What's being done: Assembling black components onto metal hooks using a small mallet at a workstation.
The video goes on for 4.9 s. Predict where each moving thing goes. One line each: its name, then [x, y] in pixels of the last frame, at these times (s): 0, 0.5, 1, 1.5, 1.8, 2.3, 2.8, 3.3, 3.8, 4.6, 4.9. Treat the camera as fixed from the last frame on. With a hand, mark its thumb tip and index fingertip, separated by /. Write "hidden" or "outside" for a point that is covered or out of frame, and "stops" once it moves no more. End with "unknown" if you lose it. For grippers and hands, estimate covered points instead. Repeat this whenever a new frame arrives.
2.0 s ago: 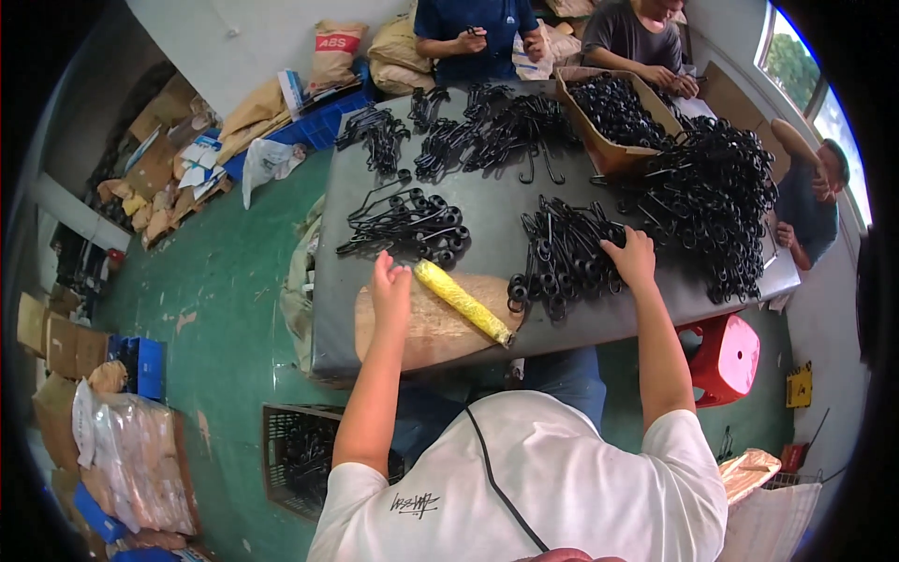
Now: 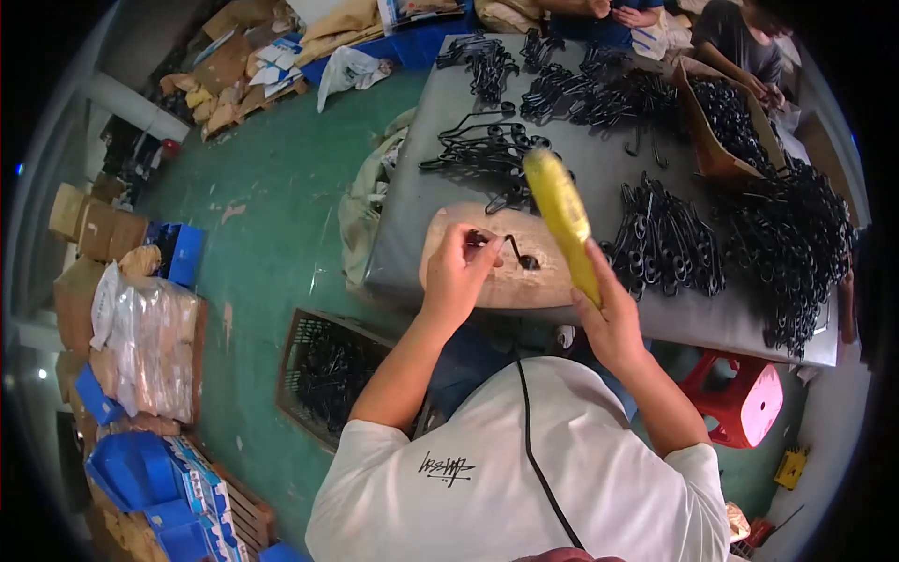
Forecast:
yellow tape-wrapped mallet: [566, 225] [570, 251] [548, 259] [547, 259] [546, 260] [549, 263] [547, 260] [545, 265] stops
bunch of black metal hooks: [492, 157] [492, 157] [492, 157] [492, 157] [492, 157] [508, 152] [510, 152] [512, 149] [512, 150] [527, 151] [529, 149]
black metal double hook: [503, 249] [513, 254] [504, 153] hidden hidden hidden hidden hidden hidden hidden hidden
left hand: [497, 239]/[488, 237] [520, 252]/[503, 249] [473, 137]/[482, 136] [532, 195]/[485, 155] [535, 205]/[508, 152] [531, 203]/[514, 163] [485, 164]/[478, 140] [476, 180]/[479, 120] [476, 182]/[473, 135] [485, 187]/[472, 142] [488, 184]/[467, 141]
right hand: [574, 298]/[585, 248] [574, 304]/[581, 263] [570, 300]/[570, 271] [569, 300]/[569, 273] [569, 299]/[568, 273] [570, 298]/[568, 272] [569, 298]/[568, 272] [572, 306]/[570, 279] [570, 308]/[568, 280] stops

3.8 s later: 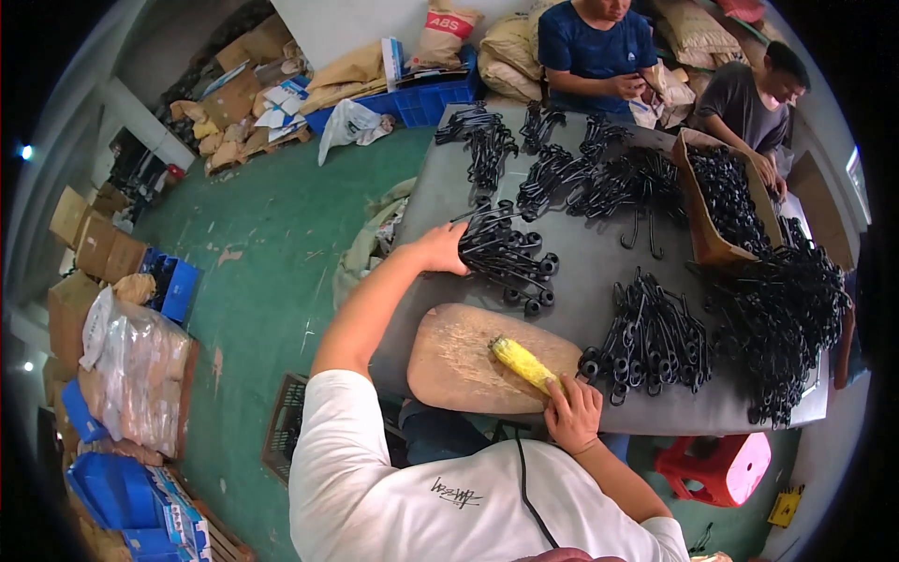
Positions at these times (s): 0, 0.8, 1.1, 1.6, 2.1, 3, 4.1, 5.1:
yellow tape-wrapped mallet: [530, 367] [532, 368] [531, 369] [523, 366] [530, 369] [524, 369] [543, 359] [546, 380]
bunch of black metal hooks: [503, 256] [527, 264] [534, 265] [539, 262] [546, 262] [368, 292] [292, 465] hidden
left hand: [466, 274]/[465, 222] [474, 281]/[464, 231] [478, 278]/[459, 230] [462, 274]/[448, 241] [462, 266]/[446, 241] [345, 335]/[322, 314] [314, 458]/[306, 473] [473, 373]/[464, 349]
right hand: [553, 405]/[551, 381] [549, 404]/[548, 380] [546, 404]/[546, 380] [531, 402]/[536, 376] [533, 402]/[540, 375] [536, 399]/[535, 376] [579, 378]/[575, 355] [638, 386]/[643, 371]

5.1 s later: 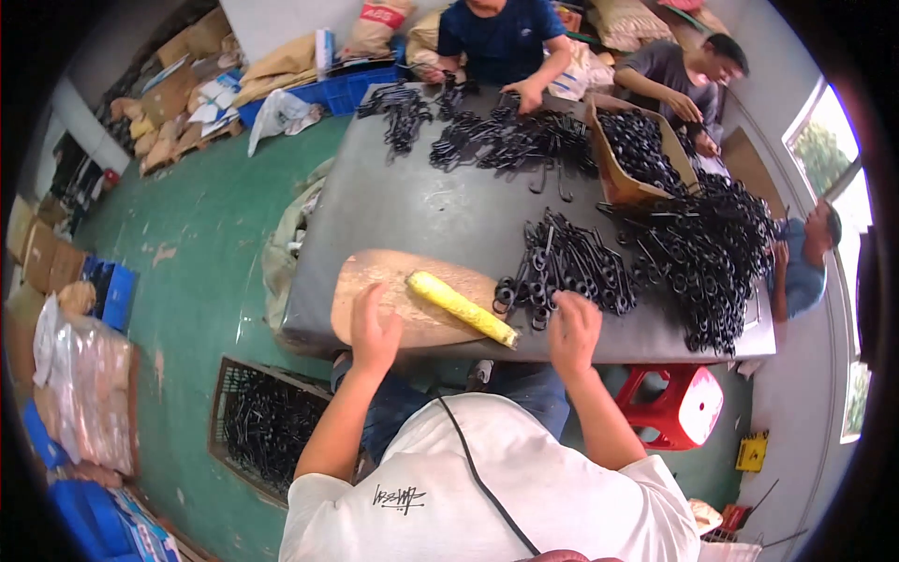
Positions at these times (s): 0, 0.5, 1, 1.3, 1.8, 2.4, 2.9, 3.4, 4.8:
yellow tape-wrapped mallet: [462, 309] [462, 309] [462, 309] [455, 301] [495, 342] [445, 307] [493, 258] [434, 294] [454, 310]
black metal double hook: hidden [616, 263] [484, 265] [376, 295] [394, 281] [392, 284] [394, 280] [355, 275] [390, 213]
left hand: [394, 312]/[383, 287] [437, 332]/[433, 305] [457, 281]/[460, 260] [358, 256]/[379, 255] [395, 243]/[405, 246] [392, 254]/[386, 252] [401, 268]/[388, 269] [338, 249]/[339, 241] [429, 260]/[416, 234]
right hand: [560, 312]/[561, 295] [611, 268]/[621, 253] [506, 312]/[517, 270] [474, 330]/[481, 295] [497, 354]/[490, 354] [461, 342]/[466, 300] [481, 320]/[502, 268] [469, 330]/[457, 293] [588, 243]/[595, 241]

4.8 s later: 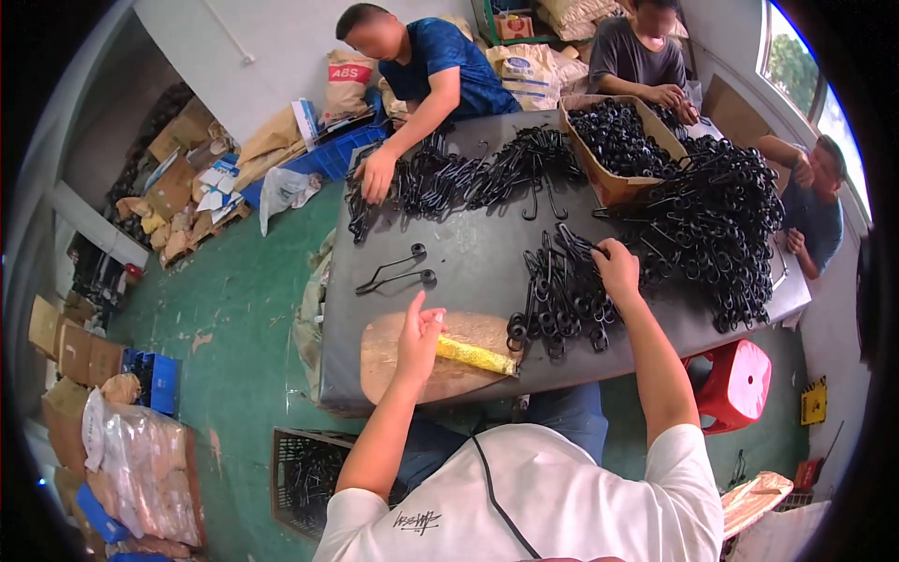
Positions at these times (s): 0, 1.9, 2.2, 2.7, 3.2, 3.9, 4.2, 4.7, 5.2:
yellow tape-wrapped mallet: [473, 355] [456, 350] [483, 372] [459, 332] [489, 307] [460, 343] [468, 348] stops
black metal double hook: [580, 242] [378, 361] [405, 356] [405, 347] [408, 353] [385, 341] [398, 283] [413, 289] [413, 289]
left hand: [438, 315]/[422, 293] [353, 328]/[367, 315] [391, 321]/[403, 314] [399, 322]/[397, 322] [408, 340]/[404, 340] [371, 313]/[374, 310] [367, 280]/[366, 270] [386, 306]/[387, 294] [453, 315]/[457, 296]
right hand: [592, 255]/[599, 250] [480, 377]/[486, 358] [501, 389]/[497, 386] [481, 383]/[484, 338] [504, 371]/[510, 322] [492, 374]/[486, 344] [515, 373]/[512, 357] [592, 273]/[610, 249] [540, 301]/[547, 259]

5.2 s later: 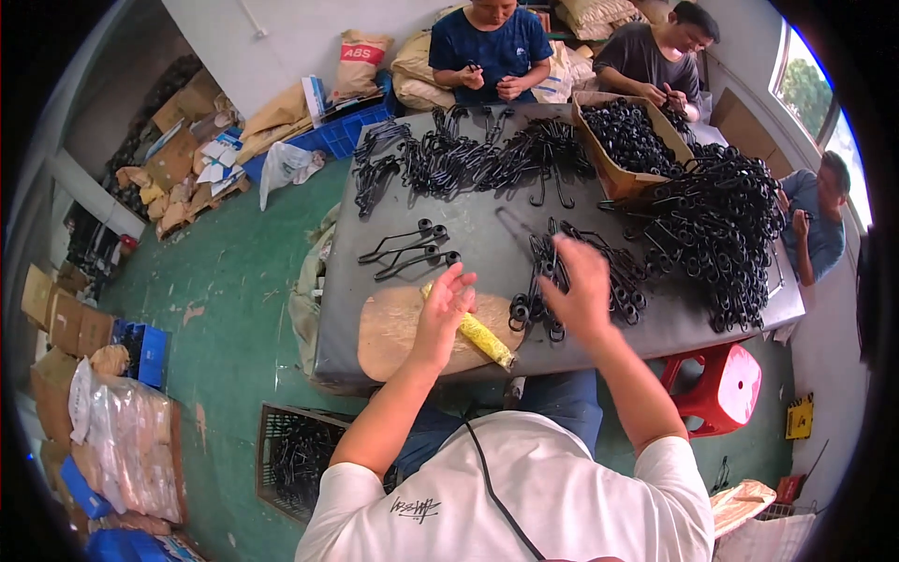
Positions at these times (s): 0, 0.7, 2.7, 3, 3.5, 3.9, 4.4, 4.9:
black metal double hook: [525, 233] [407, 325] [384, 291] [399, 257] [408, 253] stops
black metal double hook: hidden hidden hidden hidden hidden [618, 227] [484, 303] [402, 324]
left hand: [462, 287]/[466, 270] [390, 288]/[405, 281] [350, 255]/[364, 256] [364, 249]/[356, 247] [411, 283]/[399, 266] [442, 297]/[433, 274] [471, 298]/[478, 284] [381, 288]/[397, 284]
right hand: [548, 282]/[558, 240] [483, 354]/[487, 333] [501, 355]/[494, 328] [571, 314]/[571, 295] [595, 265]/[611, 243] [611, 251]/[628, 234] [492, 343]/[500, 299] [482, 350]/[486, 316]

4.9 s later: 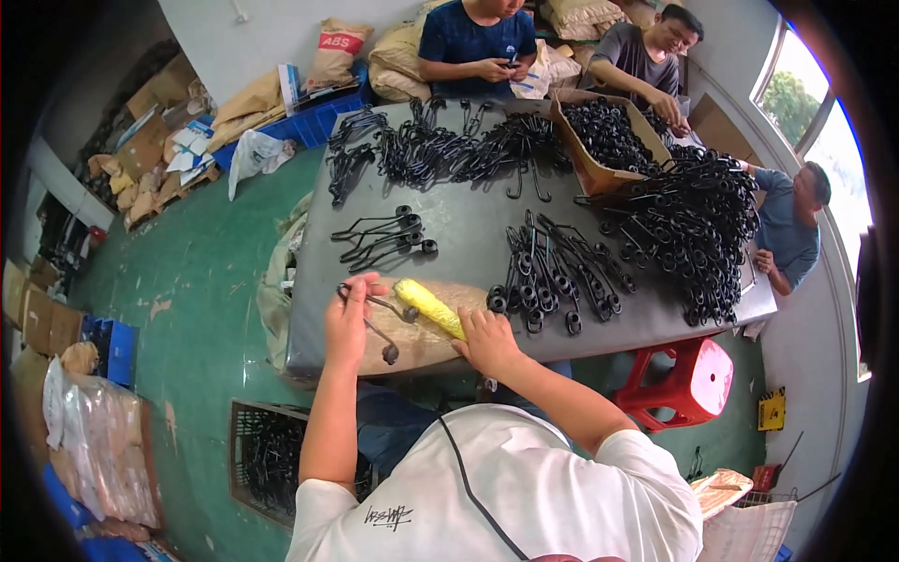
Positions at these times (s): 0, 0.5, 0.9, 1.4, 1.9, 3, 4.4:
yellow tape-wrapped mallet: [438, 313] [466, 332] [457, 289] [487, 290] [455, 300] [459, 318] [459, 318]
black metal double hook: [377, 318] [395, 317] [392, 316] [406, 309] [413, 311] hidden hidden
left hand: [356, 280]/[371, 277] [384, 289]/[381, 286] [385, 290]/[374, 291] [399, 300]/[394, 301] [416, 307]/[400, 308] [417, 319]/[398, 294] [460, 301]/[457, 281]
right hand: [457, 343]/[460, 308] [474, 355]/[471, 347] [461, 349]/[473, 303] [489, 331]/[501, 280] [468, 342]/[468, 300] [594, 286]/[611, 264] [501, 315]/[497, 289]

